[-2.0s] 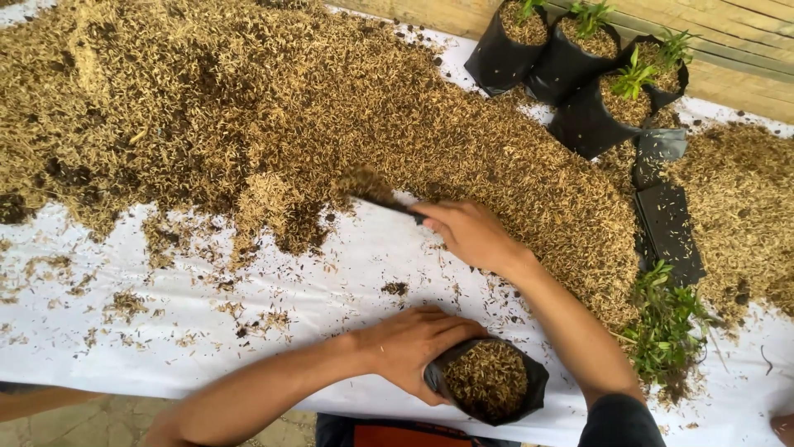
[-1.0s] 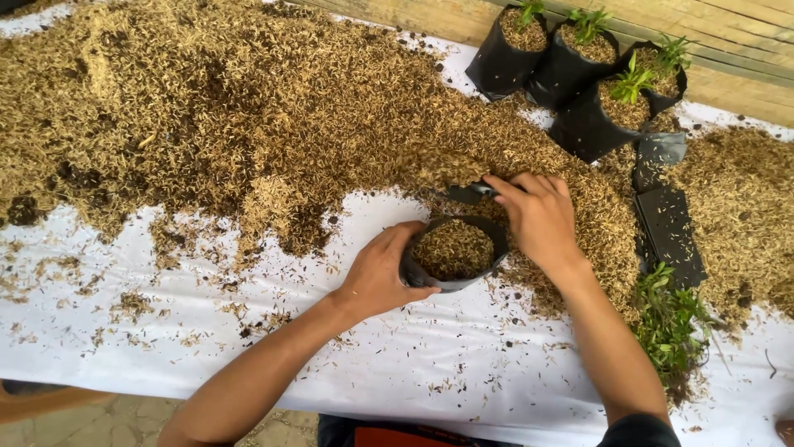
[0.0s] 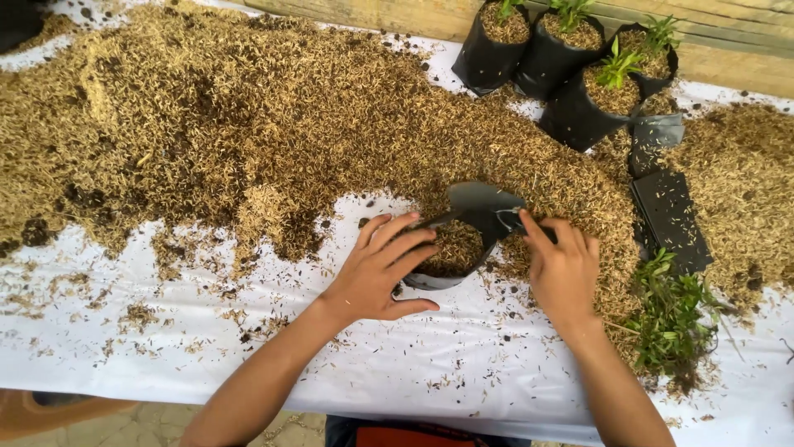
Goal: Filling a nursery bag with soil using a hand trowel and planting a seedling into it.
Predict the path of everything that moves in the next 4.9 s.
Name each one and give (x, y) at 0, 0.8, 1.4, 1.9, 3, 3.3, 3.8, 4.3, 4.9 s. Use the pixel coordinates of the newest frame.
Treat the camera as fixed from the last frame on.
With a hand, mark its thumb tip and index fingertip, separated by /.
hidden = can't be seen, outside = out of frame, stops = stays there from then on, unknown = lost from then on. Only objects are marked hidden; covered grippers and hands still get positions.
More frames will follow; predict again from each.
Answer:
small green seedling: hidden hidden hidden hidden hidden hidden (674, 303) (678, 295) (758, 302)
left hand: (444, 312)/(437, 253) (480, 297)/(458, 258) (472, 288)/(451, 247) (480, 292)/(459, 241) (448, 331)/(432, 327) stops
right hand: (533, 238)/(523, 218) (504, 260)/(508, 232) (502, 262)/(507, 232) (502, 262)/(508, 231) (655, 332)/(656, 320) (658, 340)/(668, 331) (656, 320)/(662, 312) (686, 310)/(684, 323) (777, 317)/(777, 317)

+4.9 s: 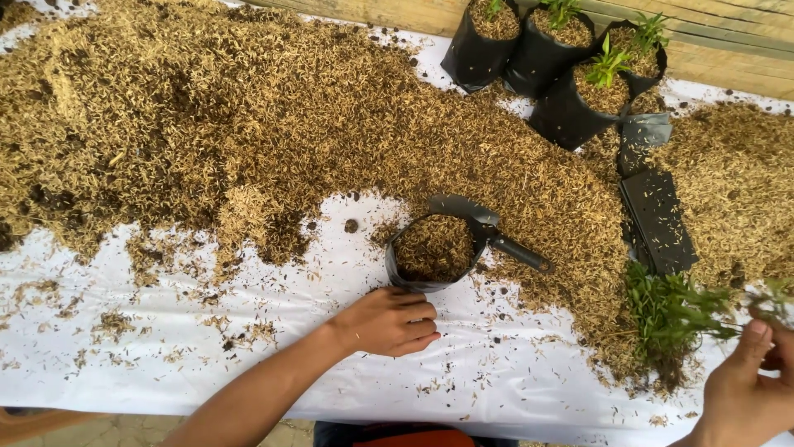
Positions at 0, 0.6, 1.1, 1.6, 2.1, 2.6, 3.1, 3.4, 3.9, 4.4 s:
small green seedling: (744, 307) (667, 292) (452, 278) (436, 290) (430, 298) (456, 294) (487, 288) (482, 297) (472, 307) (478, 325)
left hand: (439, 337)/(424, 332) (434, 335)/(423, 333) (444, 326)/(464, 307) (443, 316)/(445, 320) (441, 313)/(448, 310) (448, 323)/(455, 319) (446, 323)/(450, 314) (448, 318)/(448, 313) (449, 325)/(451, 320) (449, 330)/(458, 322)
right hand: (763, 322)/(762, 322) (735, 309)/(726, 312) (460, 334)/(467, 327) (466, 335)/(460, 326) (464, 325)/(464, 314) (460, 327)/(460, 315) (468, 322)/(474, 309) (459, 328)/(462, 320) (450, 340)/(450, 325) (453, 342)/(453, 336)

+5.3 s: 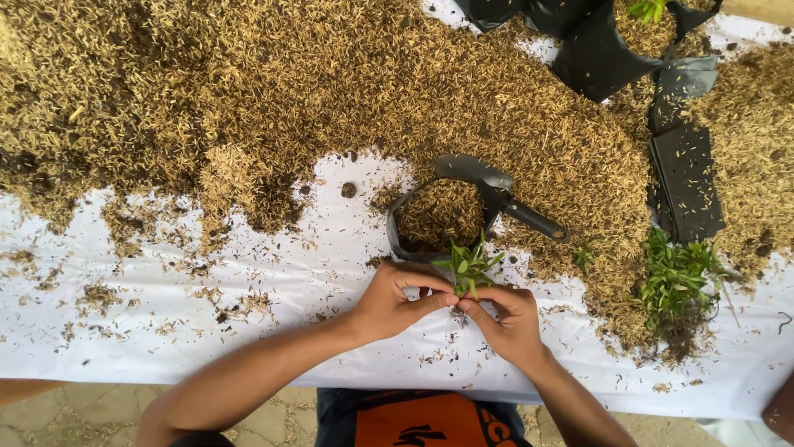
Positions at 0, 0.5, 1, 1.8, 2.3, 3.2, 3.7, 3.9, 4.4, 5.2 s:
small green seedling: (468, 269) (465, 263) (464, 294) (492, 192) (450, 203) (467, 198) (465, 203) (461, 206) (448, 208) (451, 213)
left hand: (455, 299)/(459, 293) (456, 296)/(457, 292) (457, 307)/(458, 304) (424, 287)/(424, 287) (425, 234)/(424, 227) (449, 272)/(425, 234) (447, 220)/(444, 211) (447, 220)/(447, 216) (435, 217)/(437, 214) (435, 219)/(439, 212)
right hand: (460, 305)/(460, 293) (460, 297)/(461, 293) (452, 308)/(455, 300) (454, 211)/(464, 204) (446, 215)/(452, 205) (450, 218)/(447, 204) (471, 225)/(454, 191) (459, 228)/(443, 194) (483, 235)/(480, 244) (465, 246)/(470, 237)

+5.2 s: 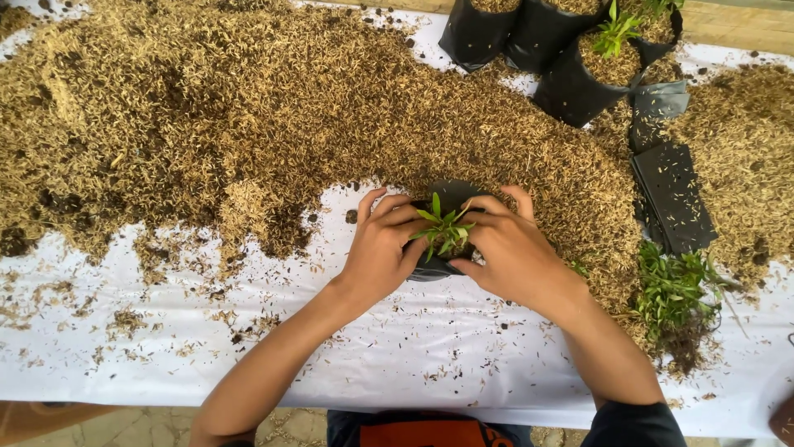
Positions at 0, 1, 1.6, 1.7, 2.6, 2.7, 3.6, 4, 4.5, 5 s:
black hand trowel: (462, 191) (462, 191) (462, 191) (462, 191) (490, 215) (492, 216) (585, 318) (499, 224) (483, 199) (532, 200)
left hand: (430, 236)/(433, 230) (435, 248)/(416, 243) (442, 272)/(419, 249) (441, 274)/(424, 252) (428, 277)/(420, 270) (437, 286)/(426, 275) (406, 239)/(406, 220) (433, 285)/(431, 214) (431, 298)/(398, 191) (432, 293)/(420, 208)
right hand: (458, 259)/(463, 251) (475, 237)/(472, 233) (465, 250)/(469, 256) (467, 248)/(470, 254) (524, 250)/(521, 232) (520, 258)/(528, 233) (622, 356)/(614, 327) (524, 246)/(521, 231) (489, 216)/(484, 197) (562, 222)/(552, 186)

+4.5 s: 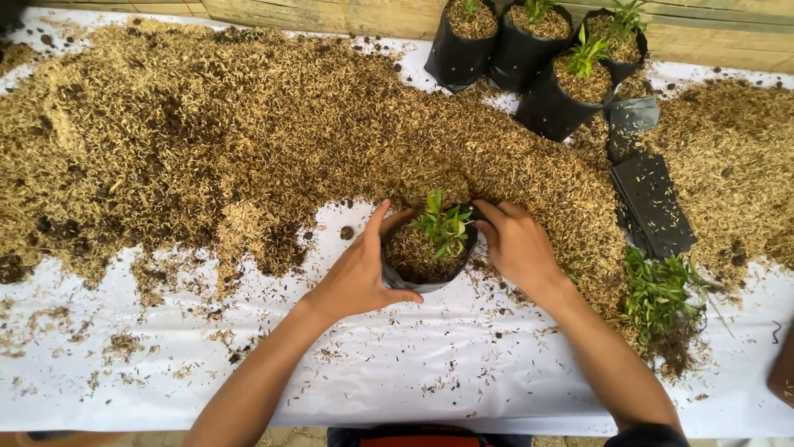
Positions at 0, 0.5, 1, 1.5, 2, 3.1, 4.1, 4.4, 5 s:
black hand trowel: (471, 211) (516, 210) (482, 229) (498, 207) (447, 228) stops
left hand: (426, 308)/(390, 206) (427, 304)/(412, 222) (438, 305)/(426, 242) (434, 299)/(422, 237) (433, 295)/(416, 256) (436, 297)/(420, 251) (433, 293)/(415, 241) (436, 298)/(419, 252) (427, 288)/(418, 267)
right hand: (479, 227)/(473, 210) (547, 230)/(536, 197) (512, 244)/(508, 224) (540, 237)/(541, 210) (486, 266)/(475, 234) (434, 281)/(447, 262) (428, 276)/(444, 255) (426, 296)/(430, 258) (439, 269)/(450, 257)

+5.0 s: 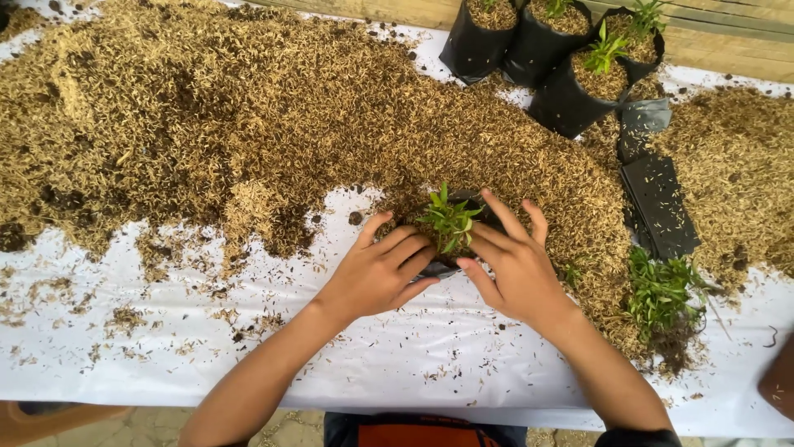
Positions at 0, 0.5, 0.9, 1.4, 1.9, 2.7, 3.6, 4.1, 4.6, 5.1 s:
black hand trowel: (486, 214) (486, 214) (506, 229) (492, 206) (420, 174) (502, 204) (507, 207) (491, 203) stops
small green seedling: (449, 220) (449, 220) (449, 220) (467, 226) (458, 224) stops
left hand: (440, 276)/(431, 255) (442, 283)/(435, 246) (424, 292)/(412, 202) (424, 300)/(423, 218) (431, 300)/(424, 216) (436, 292)/(409, 201) (449, 285)/(436, 242) (447, 285)/(437, 244) (445, 280)/(433, 226) (450, 286)/(434, 239)
right hand: (453, 258)/(462, 247) (482, 263)/(484, 250) (533, 264)/(536, 249) (517, 248)/(509, 231) (435, 184)/(429, 169) (521, 226)/(513, 206) (525, 249)/(530, 235) (476, 285)/(465, 255) (461, 248)/(460, 226) (444, 289)/(455, 261)

